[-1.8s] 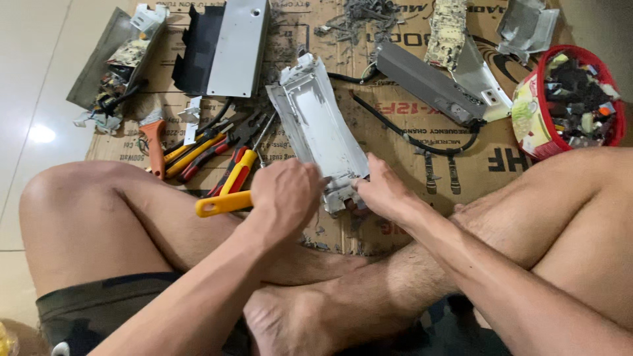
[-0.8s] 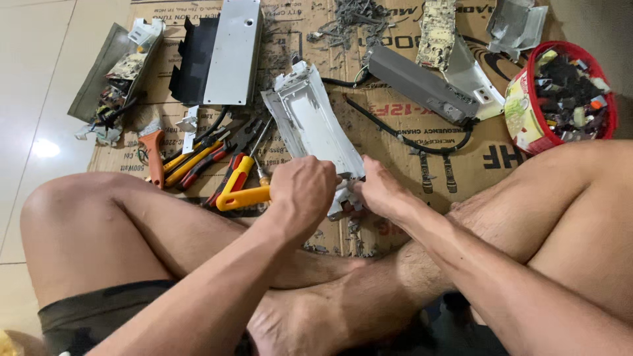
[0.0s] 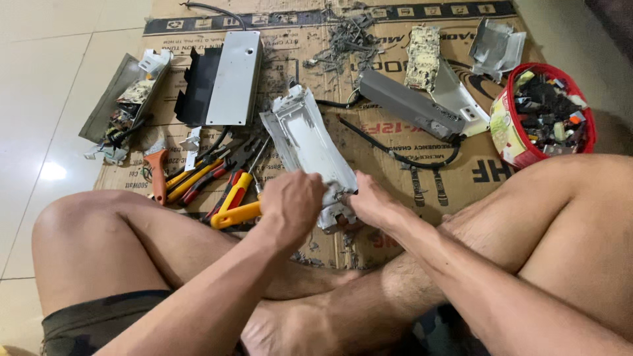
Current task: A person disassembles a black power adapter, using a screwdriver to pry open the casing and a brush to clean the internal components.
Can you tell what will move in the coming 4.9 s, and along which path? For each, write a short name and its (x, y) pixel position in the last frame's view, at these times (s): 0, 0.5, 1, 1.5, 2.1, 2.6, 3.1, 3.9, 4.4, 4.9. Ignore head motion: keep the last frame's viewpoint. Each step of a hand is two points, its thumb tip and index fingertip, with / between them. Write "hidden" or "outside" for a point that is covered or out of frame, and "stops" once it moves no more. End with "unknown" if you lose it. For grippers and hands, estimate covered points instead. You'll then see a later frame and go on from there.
yellow-handled knife: (261, 208) (266, 212) (257, 246) stops
bent open aluminium casing: (309, 150) (312, 152) (315, 161) (314, 166) stops
left hand: (306, 199)/(302, 209) (321, 202)/(312, 210) (320, 228)/(316, 236) (323, 235)/(318, 242) (320, 238)/(319, 242) (324, 234)/(319, 240) (328, 234)/(321, 242) (330, 234)/(320, 241) (339, 241)/(320, 238) (344, 240)/(320, 240)
right hand: (349, 204)/(354, 188) (336, 204)/(347, 185) (345, 195)/(357, 189) (345, 211)/(360, 181) (344, 208)/(357, 195) (346, 214)/(352, 203) (353, 207)/(352, 202) (347, 208)/(349, 206) (345, 201)/(357, 203) (345, 197)/(357, 190)

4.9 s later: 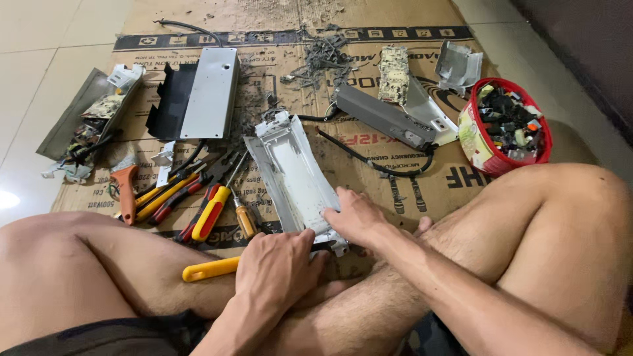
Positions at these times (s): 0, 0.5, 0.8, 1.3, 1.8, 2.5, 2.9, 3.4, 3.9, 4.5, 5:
yellow-handled knife: (239, 264) (236, 260) (225, 257) (207, 260) (209, 262) (208, 258) (208, 250) (203, 159) (221, 217) (239, 229) (233, 235)
bent open aluminium casing: (293, 180) (289, 182) (280, 184) (293, 182) (293, 182) (293, 182) (293, 182) (314, 175) (314, 175) (325, 171) (314, 181)
dark gray power adapter with black cables: (385, 118) (385, 118) (385, 118) (384, 116) (383, 115) (434, 95) (447, 114) stops
left hand: (327, 253)/(301, 254) (312, 235)/(296, 240) (286, 234)/(273, 220) (273, 232)/(262, 218) (281, 226)/(265, 227) (282, 219)/(274, 215) (273, 219)/(276, 217) (255, 169)/(272, 165) (297, 178)/(286, 168) (314, 197)/(301, 192) (308, 208)/(299, 210)
right hand: (326, 209)/(337, 203) (323, 194)/(333, 210) (318, 211)/(325, 222) (370, 158)/(380, 145) (424, 121)/(396, 142) (454, 125)/(438, 116) (388, 129)/(385, 131) (351, 207)/(355, 187) (352, 210)/(360, 211) (334, 216)/(340, 217) (359, 192)/(365, 176)

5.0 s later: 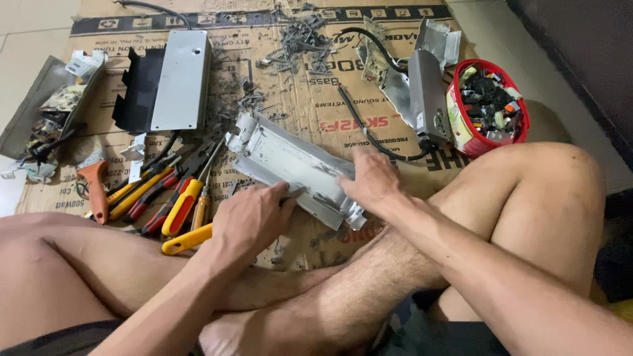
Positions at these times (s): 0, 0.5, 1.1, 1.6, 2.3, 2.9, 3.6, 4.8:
yellow-handled knife: (215, 228) (199, 212) (206, 209) (193, 219) (196, 220) (224, 208) (229, 229) (239, 230)
bent open aluminium casing: (295, 170) (295, 176) (297, 175) (291, 198) stops
left hand: (291, 198)/(282, 200) (257, 180)/(256, 176) (266, 187)/(265, 194) (249, 188)/(259, 188) (258, 186)/(263, 189) (280, 200)/(277, 212) (283, 222)/(281, 228) (289, 224)/(289, 228)
right hand: (342, 179)/(348, 162) (336, 188)/(333, 170) (335, 185)/(334, 173) (321, 206)/(332, 214) (321, 204)/(325, 193) (308, 228)/(324, 191) (310, 227)/(327, 193) (313, 227)/(329, 195)

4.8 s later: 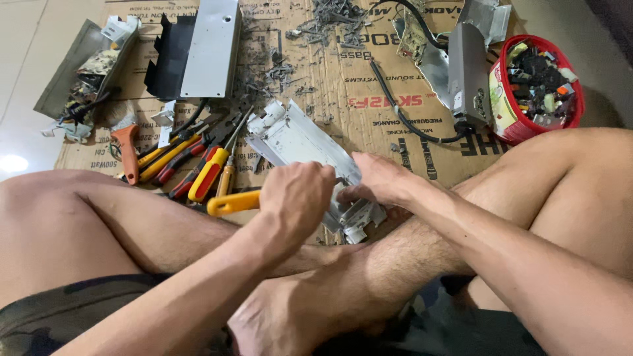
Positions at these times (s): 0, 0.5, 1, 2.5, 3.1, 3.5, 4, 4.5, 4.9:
yellow-handled knife: (261, 199) (246, 193) (255, 193) (206, 151) (209, 157) (216, 182) (213, 171) (212, 174) (221, 175)
bent open aluminium casing: (314, 166) (319, 170) (314, 167) (317, 171) (317, 171) (316, 171) (317, 171) (319, 174) (324, 154)
left hand: (312, 196)/(311, 201) (296, 182)/(295, 192) (301, 188)/(303, 198) (249, 132)/(256, 141) (266, 132)/(264, 137) (273, 137)/(264, 143) (280, 137)/(277, 142) (280, 142)/(277, 145) (297, 158)/(295, 164)
right hand: (335, 203)/(353, 173) (332, 203)/(350, 170) (333, 203)/(351, 169) (337, 205)/(355, 176) (334, 207)/(353, 177) (335, 202)/(355, 175) (333, 203)/(351, 173) (338, 205)/(354, 177) (361, 148)/(370, 142)

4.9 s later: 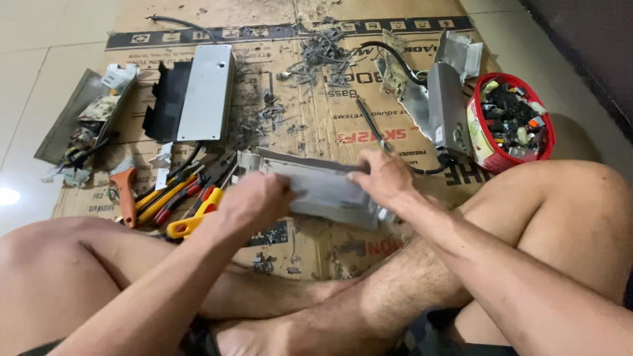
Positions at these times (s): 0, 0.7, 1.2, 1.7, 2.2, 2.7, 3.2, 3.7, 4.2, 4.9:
yellow-handled knife: (216, 217) (177, 225) (177, 228) (179, 217) (190, 209) (192, 212) (198, 217) (198, 218) (191, 227) (186, 238)
bent open aluminium casing: (315, 188) (322, 202) (326, 194) stops
left hand: (288, 196)/(287, 201) (260, 193)/(254, 196) (247, 213)/(251, 205) (248, 218)/(246, 220) (245, 212)/(248, 212) (241, 214)/(246, 218) (247, 217)/(252, 218) (246, 219)/(255, 219) (245, 221)/(247, 228) (249, 231)/(241, 246)
right hand: (349, 181)/(358, 175) (349, 220)/(338, 218) (332, 217)/(303, 217) (317, 240)/(294, 218) (309, 237)/(315, 229) (305, 240)/(312, 236) (294, 243)/(307, 234) (296, 244)/(310, 235) (301, 242)/(313, 237) (308, 235)/(313, 233)

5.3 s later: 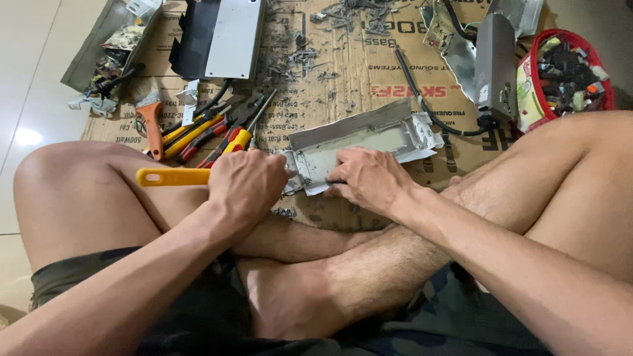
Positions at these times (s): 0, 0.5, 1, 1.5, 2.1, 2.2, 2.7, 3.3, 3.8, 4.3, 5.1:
yellow-handled knife: (210, 177) (218, 169) (216, 180) (221, 175) (222, 178) (219, 177) (225, 172) (230, 175) (225, 178) stops
left hand: (275, 173)/(266, 182) (280, 174)/(275, 184) (277, 168)/(271, 173) (281, 173)/(279, 177) (291, 165)/(278, 174) (287, 163)/(274, 169) (285, 171)/(279, 183) (287, 173)/(289, 178) (284, 173)/(286, 178) (288, 173)/(285, 177) (291, 166)/(283, 178)
right hand: (329, 188)/(339, 187) (332, 188)/(334, 187) (335, 183)/(337, 183) (336, 183)/(339, 185) (341, 181)/(340, 181) (339, 182)/(341, 183) (341, 181)/(341, 181) (341, 179)/(338, 177) (327, 191)/(338, 183) (332, 193)/(328, 185) (323, 191)/(331, 190)

